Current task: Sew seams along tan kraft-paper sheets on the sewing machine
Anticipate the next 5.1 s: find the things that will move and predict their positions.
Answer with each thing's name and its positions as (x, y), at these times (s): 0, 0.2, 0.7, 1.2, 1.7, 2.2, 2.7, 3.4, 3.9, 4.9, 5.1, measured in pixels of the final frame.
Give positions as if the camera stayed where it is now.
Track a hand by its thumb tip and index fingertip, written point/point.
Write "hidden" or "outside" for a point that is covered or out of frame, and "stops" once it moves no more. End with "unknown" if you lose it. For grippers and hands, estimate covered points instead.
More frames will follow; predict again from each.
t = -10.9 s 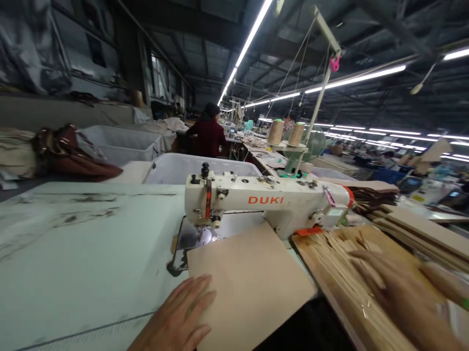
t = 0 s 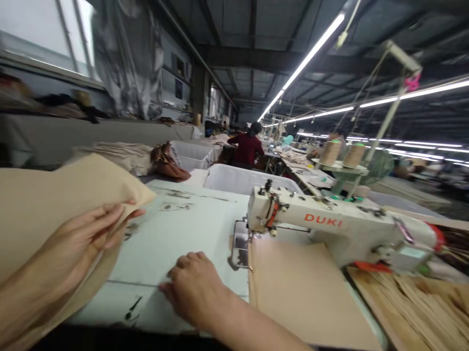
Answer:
tan rectangular sheet: (304, 291) (304, 291) (304, 291) (304, 291) (304, 291) (317, 293) (318, 298) (314, 296) (313, 296) (312, 293) (312, 291)
large tan panel with slot: (62, 210) (159, 243) (192, 269) (215, 280) (224, 288) (226, 281) (218, 291) (221, 301) (221, 298) stops
left hand: (132, 213)/(138, 205) (205, 222)/(205, 221) (225, 236)/(223, 227) (248, 242)/(245, 245) (251, 269)/(258, 255) (253, 255)/(253, 254) (246, 261)/(251, 251) (248, 268)/(254, 258) (247, 266)/(253, 257) (248, 268)/(254, 258) (250, 274)/(255, 258)
right hand: (165, 287)/(175, 283) (256, 260)/(252, 264) (260, 260)/(252, 248) (259, 272)/(252, 256) (265, 286)/(252, 266) (263, 283)/(251, 268) (265, 285)/(251, 263) (265, 282)/(250, 269) (265, 283)/(251, 272) (266, 283)/(252, 273) (263, 278)/(251, 271)

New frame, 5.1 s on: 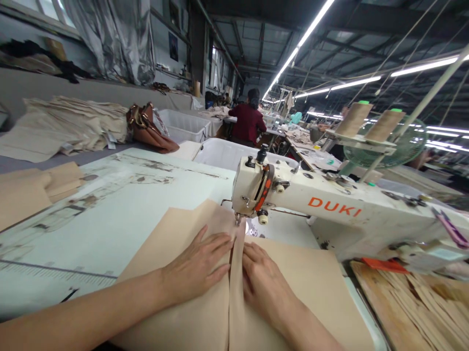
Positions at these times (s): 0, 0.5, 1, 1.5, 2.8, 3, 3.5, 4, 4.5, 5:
tan rectangular sheet: (304, 292) (323, 297) (307, 287) (307, 282) (300, 258) (302, 260) (310, 273) (305, 304) (305, 302) (307, 301)
large tan panel with slot: (183, 290) (188, 271) (185, 268) (189, 264) (198, 252) (197, 252) (193, 264) (176, 292) (183, 253) (186, 248)
tan zipper strip: hidden hidden hidden hidden hidden hidden hidden hidden (224, 294) (234, 294)
left hand: (228, 265)/(237, 245) (229, 266)/(238, 245) (227, 266)/(237, 245) (229, 263)/(240, 242) (229, 251)/(242, 231) (228, 249)/(243, 230) (226, 256)/(240, 233) outside (214, 286)/(223, 256) (212, 285)/(229, 269)
right hand: (243, 272)/(230, 261) (267, 252)/(255, 250) (245, 253)/(237, 245) (247, 251)/(237, 240) (249, 241)/(240, 226) (250, 240)/(239, 225) (257, 250)/(250, 232) outside (243, 272)/(233, 255) (254, 277)/(240, 271)

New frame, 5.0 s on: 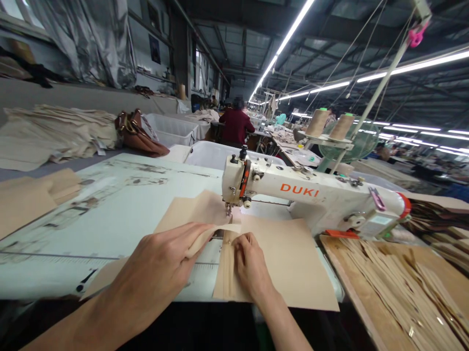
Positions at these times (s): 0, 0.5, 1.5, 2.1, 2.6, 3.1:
large tan panel with slot: (187, 219) (183, 218) (182, 230) (180, 236) (180, 269) (180, 268)
left hand: (207, 239)/(219, 234) (203, 241)/(221, 234) (203, 257)/(223, 247) (190, 266)/(222, 254) (192, 319)/(228, 301) (192, 321)/(226, 303)
right hand: (242, 250)/(230, 247) (244, 259)/(234, 262) (235, 292)/(224, 289) (231, 294)/(221, 289) (239, 304)/(229, 319) (240, 301)/(230, 313)

